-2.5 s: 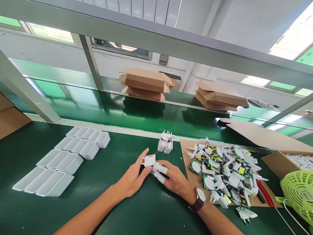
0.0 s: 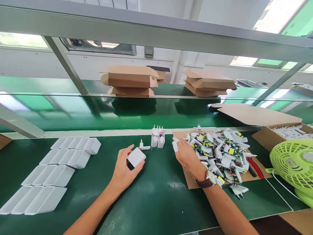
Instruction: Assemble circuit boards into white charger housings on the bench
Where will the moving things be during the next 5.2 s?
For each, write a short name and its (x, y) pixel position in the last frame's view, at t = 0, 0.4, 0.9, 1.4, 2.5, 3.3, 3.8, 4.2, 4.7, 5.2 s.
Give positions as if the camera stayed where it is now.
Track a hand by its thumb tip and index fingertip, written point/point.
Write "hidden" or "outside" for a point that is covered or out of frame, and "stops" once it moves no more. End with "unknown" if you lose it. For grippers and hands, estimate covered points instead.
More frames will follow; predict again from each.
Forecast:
white charger with plug cap: (136, 157) (145, 162) (146, 164) (147, 164) (151, 140) stops
white charger housing: (93, 146) (93, 146) (93, 146) (93, 146) (96, 143) (139, 163) stops
circuit board with plug cap: hidden hidden hidden hidden hidden (169, 169) (152, 171) (152, 171) (151, 171) (156, 161)
left hand: (141, 159)/(134, 146) (145, 167)/(139, 150) (146, 169)/(143, 155) (147, 171)/(147, 155) (100, 146)/(98, 150) (141, 164)/(138, 165) (143, 168)/(140, 167) (143, 167)/(142, 165) (142, 168)/(141, 155) (143, 172)/(142, 152)
right hand: (174, 144)/(170, 143) (161, 162)/(154, 153) (154, 169)/(148, 160) (151, 172)/(148, 163) (161, 163)/(157, 151) (166, 173)/(165, 169) (182, 207)/(184, 218) (181, 176)/(175, 164) (159, 173)/(152, 166) (165, 165)/(156, 157)

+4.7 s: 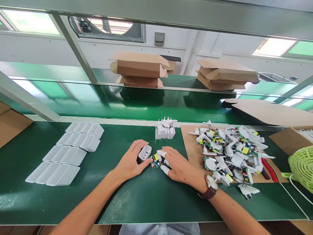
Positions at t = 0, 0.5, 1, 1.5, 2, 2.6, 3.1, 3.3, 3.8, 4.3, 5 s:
white charger housing: (145, 153) (145, 152) (150, 152) (141, 144) (147, 150) (151, 153) (152, 154) (152, 153) (152, 154) (152, 154) (155, 156)
circuit board with plug cap: (157, 161) (163, 153) (163, 146) (163, 146) (162, 151) (161, 153) (160, 153) (160, 152) (159, 152) (158, 153) (151, 154)
left hand: (149, 157)/(148, 145) (149, 161)/(148, 142) (152, 161)/(151, 142) (140, 153)/(147, 143) (149, 157)/(148, 147) (150, 157)/(152, 140) (150, 158)/(153, 141) (151, 158)/(153, 140) (151, 158)/(153, 140) (152, 158)/(154, 141) (152, 160)/(149, 137)
right hand: (164, 164)/(158, 157) (171, 157)/(163, 148) (171, 152)/(167, 142) (171, 152)/(168, 141) (170, 157)/(166, 146) (168, 160)/(162, 148) (168, 160)/(161, 149) (168, 160)/(161, 147) (167, 159)/(161, 146) (166, 160)/(160, 149) (162, 159)/(153, 155)

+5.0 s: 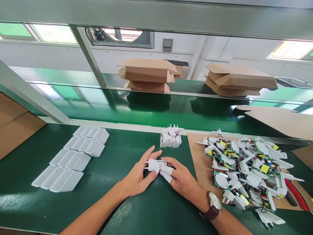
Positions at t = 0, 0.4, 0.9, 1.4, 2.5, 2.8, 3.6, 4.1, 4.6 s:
white charger housing: (159, 168) (164, 169) (163, 165) (161, 165) (163, 170) (163, 170) (158, 139) stops
white charger housing: (102, 135) (102, 135) (102, 135) (102, 135) (102, 135) (102, 135) (102, 135) (115, 145) (146, 158)
left hand: (156, 171)/(154, 146) (159, 175)/(152, 146) (157, 168)/(161, 156) (155, 166)/(158, 157) (162, 177)/(157, 158) (162, 176)/(159, 157) (147, 148)/(145, 132) (119, 150)/(114, 154) (155, 166)/(151, 162)
right hand: (167, 171)/(157, 166) (168, 171)/(162, 170) (167, 171)/(162, 165) (166, 170)/(162, 163) (166, 166)/(156, 169) (166, 164)/(155, 165) (168, 177)/(159, 171) (162, 181)/(159, 176) (242, 159)/(228, 147)

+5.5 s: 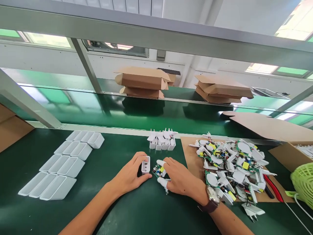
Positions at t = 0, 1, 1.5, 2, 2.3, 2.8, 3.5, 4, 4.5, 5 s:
white charger housing: (146, 165) (152, 164) (152, 163) (153, 163) stops
circuit board with plug cap: (159, 171) (160, 164) stops
left hand: (147, 172)/(148, 162) (151, 169)/(152, 153) (148, 167)/(153, 152) (148, 168)/(153, 153) (149, 168)/(154, 153) (151, 170)/(156, 156) stops
right hand: (164, 176)/(165, 172) (167, 170)/(162, 158) (169, 173)/(159, 161) (169, 174)/(159, 163) (168, 173)/(159, 162) (167, 173)/(159, 162) (169, 171)/(161, 158) stops

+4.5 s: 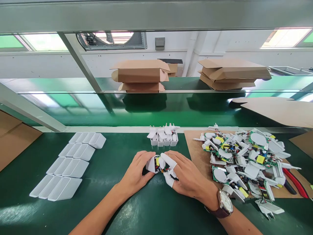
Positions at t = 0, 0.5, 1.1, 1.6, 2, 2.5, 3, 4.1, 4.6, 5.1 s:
white charger housing: (153, 164) (154, 164) (154, 164) (152, 165) (154, 168) (146, 166) (154, 162) (158, 165) (161, 179) (129, 150)
circuit board with plug cap: (159, 163) (159, 164) (159, 164) (158, 164) (159, 167) (148, 164) (152, 162) (151, 165) hidden hidden
left hand: (152, 168)/(156, 154) (153, 168)/(156, 154) (154, 169)/(156, 155) (154, 170)/(155, 156) (155, 175)/(156, 156) (152, 169)/(153, 149) (154, 174)/(144, 146) (152, 168)/(150, 161) (160, 174)/(154, 158) (140, 148)/(130, 136)
right hand: (171, 170)/(160, 157) (171, 170)/(159, 157) (169, 170)/(161, 155) (169, 170)/(159, 157) (165, 172)/(159, 158) (158, 173)/(151, 168) (164, 171)/(158, 171) (160, 172)/(154, 166) (159, 166)/(152, 168) (178, 148)/(177, 137)

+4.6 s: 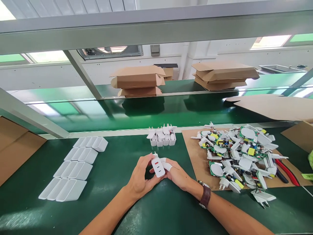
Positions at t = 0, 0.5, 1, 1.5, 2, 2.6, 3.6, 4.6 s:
white charger with plug cap: (160, 139) (160, 139) (156, 122) (138, 118) stops
row of assembled white chargers: (169, 138) (169, 138) (163, 121) (146, 117) stops
white charger housing: (154, 141) (154, 141) (149, 123) (132, 120) stops
white charger housing: (158, 167) (130, 146) (137, 122) (125, 120) stops
white charger housing: (100, 144) (100, 144) (100, 144) (100, 144) (91, 144) (128, 146) (147, 161) (149, 160)
circuit board with plug cap: hidden hidden hidden hidden (197, 141) (172, 162) (171, 154) (167, 163)
left hand: (161, 171)/(153, 155) (140, 148)/(130, 138) (149, 127)/(143, 118) (136, 124)/(132, 117) (106, 145)/(106, 150) (126, 150)/(124, 154) (151, 166)/(152, 155) (151, 167)/(150, 152)
right hand: (159, 163)/(152, 165) (176, 145)/(175, 136) (165, 126)/(164, 120) (173, 122)/(172, 114) (195, 138)/(193, 137) (179, 146)/(174, 149) (169, 164)/(163, 157) (174, 169)/(166, 160)

